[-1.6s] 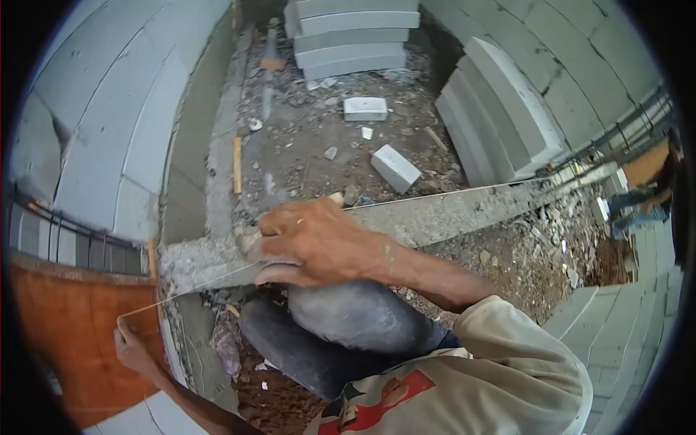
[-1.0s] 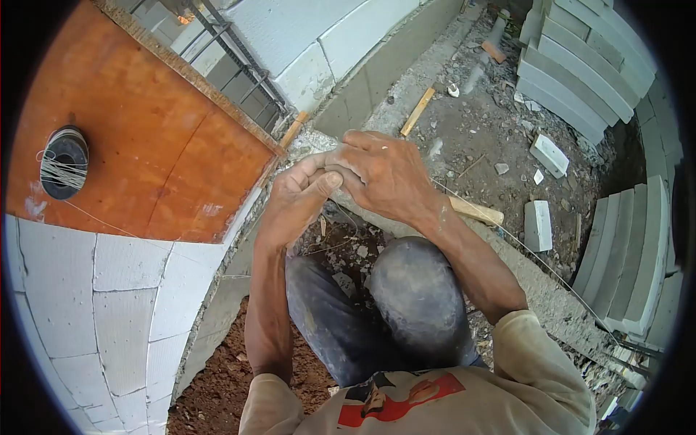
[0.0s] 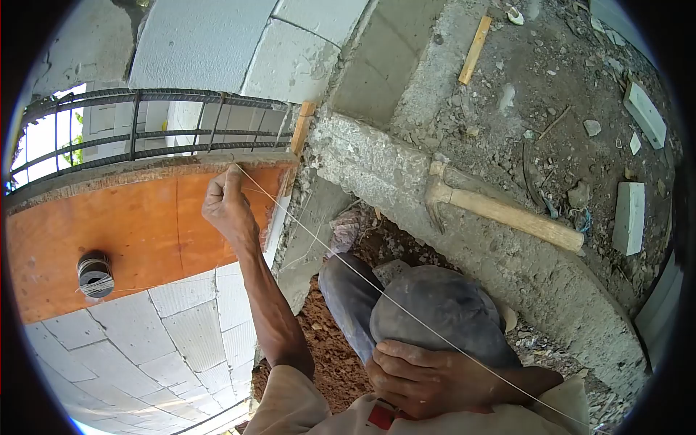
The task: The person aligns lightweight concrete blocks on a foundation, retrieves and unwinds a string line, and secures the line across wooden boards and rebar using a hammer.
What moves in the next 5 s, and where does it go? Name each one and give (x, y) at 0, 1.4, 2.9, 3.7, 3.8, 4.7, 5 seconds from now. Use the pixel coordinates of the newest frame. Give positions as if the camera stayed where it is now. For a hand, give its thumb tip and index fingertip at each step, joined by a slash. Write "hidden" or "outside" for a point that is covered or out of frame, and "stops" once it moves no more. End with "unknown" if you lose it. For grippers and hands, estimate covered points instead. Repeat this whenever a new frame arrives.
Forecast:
thin white string line: (299, 223) (321, 261) (315, 233) (327, 231) (339, 234) (352, 235) (337, 237)
left hand: (232, 167)/(238, 176) (265, 240)/(262, 231) (317, 228)/(328, 228) (324, 233)/(339, 230) (335, 238)/(349, 234) (353, 241)/(367, 233) (328, 243)/(342, 236)
right hand: (395, 394)/(377, 372) (272, 247)/(277, 225) (325, 246)/(319, 241) (341, 238)/(335, 228) (348, 233)/(339, 223) (356, 244)/(355, 232) (315, 225)/(321, 214)

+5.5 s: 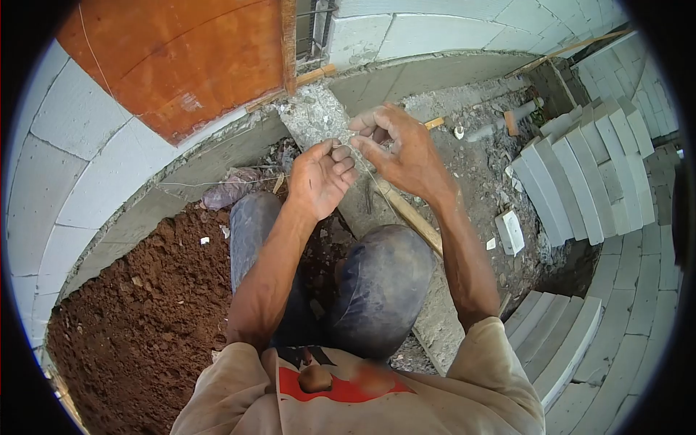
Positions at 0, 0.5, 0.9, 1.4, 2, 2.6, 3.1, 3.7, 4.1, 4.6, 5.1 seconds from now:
thin white string line: (344, 141) (354, 163) (354, 154) (368, 156) (353, 152) (296, 99) (324, 63) (308, 79) (301, 81) (299, 77) (308, 73)
small metal nail: hidden (346, 165) (361, 158) (370, 136) (356, 128) (285, 83) (315, 45) (314, 39) (312, 37) (311, 37) (304, 36)
left hand: (332, 138)/(341, 143) (334, 144)/(348, 143) (341, 145)/(350, 147) (357, 148)/(359, 152) (344, 140)/(348, 144) (272, 139)/(273, 135) (261, 128)/(263, 122) (285, 88)/(286, 90) (283, 89)/(284, 97) (278, 80)/(277, 89) (287, 38)/(285, 26)
right hand: (365, 138)/(365, 130) (367, 171)/(368, 161) (375, 171)/(378, 169) (378, 138)/(376, 127) (366, 132)/(365, 124) (298, 81)/(298, 80) (323, 44)/(323, 43) (316, 42)/(321, 41) (316, 39)/(322, 39) (313, 39)/(319, 39) (308, 37)/(309, 36)

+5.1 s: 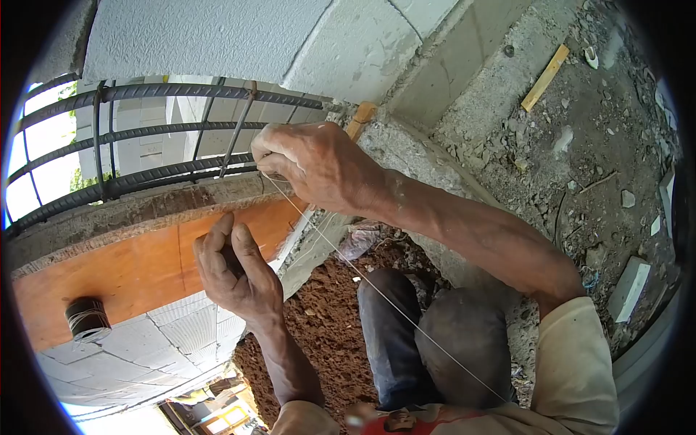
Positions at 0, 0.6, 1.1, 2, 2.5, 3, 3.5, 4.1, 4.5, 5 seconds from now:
claw hammer with wooden handle: (494, 347) (494, 347) (494, 347) (533, 294) (509, 263) (378, 231) (384, 239) (383, 258) (364, 267) (367, 258)
thin white string line: (307, 219) (324, 221) (331, 216) (352, 237) (346, 231) (331, 226) (332, 225) (330, 221) (318, 265) (318, 265)
small metal nail: (261, 172) (264, 174) (268, 172) hidden hidden (268, 167) (268, 172) (269, 178) (247, 225) hidden
left hand: (236, 228)/(221, 212) (239, 168)/(238, 150) (243, 156)/(235, 135) (237, 164)/(245, 146) (239, 164)/(248, 149) (241, 167)/(247, 145) (242, 166)/(247, 145) (242, 161)/(243, 148) (197, 171)/(204, 153) (193, 209)/(197, 182)
right hand: (267, 165)/(268, 157) (271, 168)/(267, 155) (270, 166)/(268, 157) (525, 313)/(538, 285) (515, 284)/(511, 278) (377, 226)/(362, 242) (380, 226)/(365, 239) (377, 239)/(359, 243) (363, 235)/(353, 248) (379, 223)/(372, 241)

